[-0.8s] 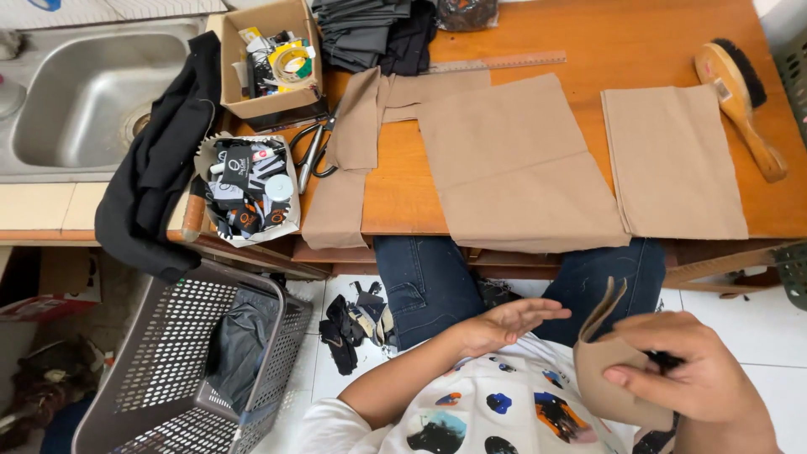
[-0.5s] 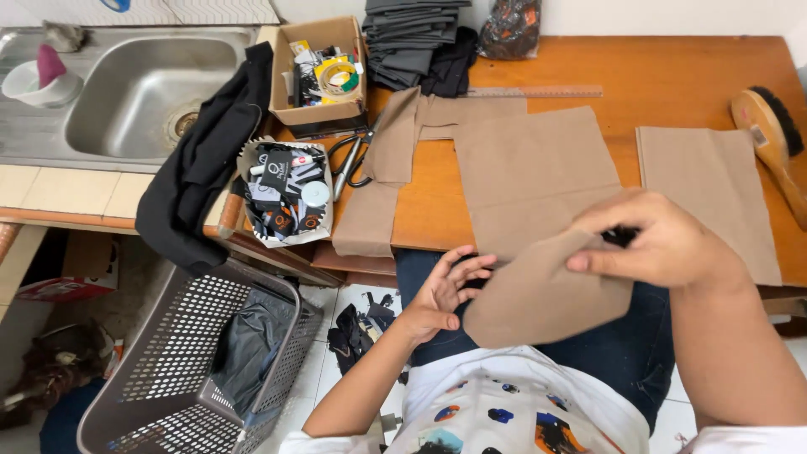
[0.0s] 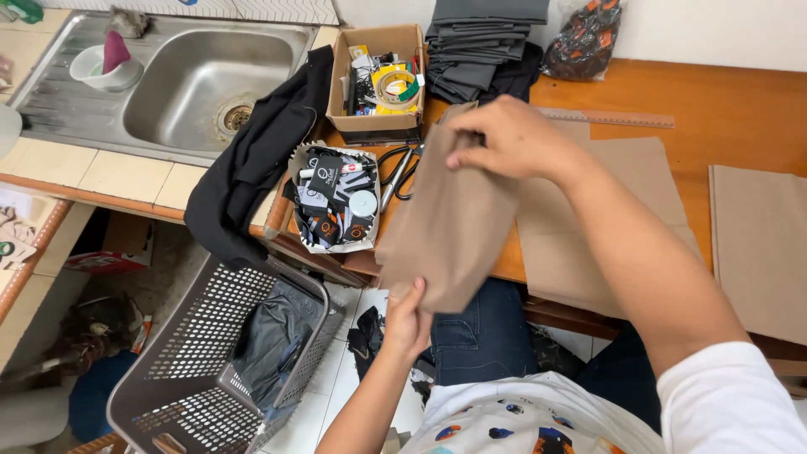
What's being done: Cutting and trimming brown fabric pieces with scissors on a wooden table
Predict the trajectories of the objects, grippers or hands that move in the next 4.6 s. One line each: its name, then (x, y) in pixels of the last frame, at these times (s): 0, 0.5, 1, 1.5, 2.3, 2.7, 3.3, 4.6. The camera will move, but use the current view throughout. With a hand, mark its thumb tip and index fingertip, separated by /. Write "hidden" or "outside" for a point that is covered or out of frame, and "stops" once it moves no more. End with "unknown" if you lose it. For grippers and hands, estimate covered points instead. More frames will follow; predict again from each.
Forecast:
small folded brown fabric piece: (448, 221) (431, 207) stops
large creased brown fabric piece: (598, 230) (598, 230) (616, 215) (604, 231) (606, 242) (603, 241) (633, 244) (634, 243)
small black thread snips: (657, 321) (618, 329) (719, 400) (682, 414) (695, 382) (690, 403) (647, 411) (649, 411)
left hand: (419, 276)/(416, 257) (452, 301)/(450, 293) (689, 341)/(684, 321) (621, 343)/(616, 333) (604, 351)/(597, 335) (630, 367)/(629, 364) (667, 362)/(652, 345) (664, 376)/(659, 372)
right hand: (445, 165)/(443, 144) (597, 312)/(586, 322) (712, 404)/(708, 370) (694, 401)/(666, 403) (650, 367)/(675, 384) (680, 386)/(668, 393) (656, 394)/(630, 399) (663, 389)/(637, 407)

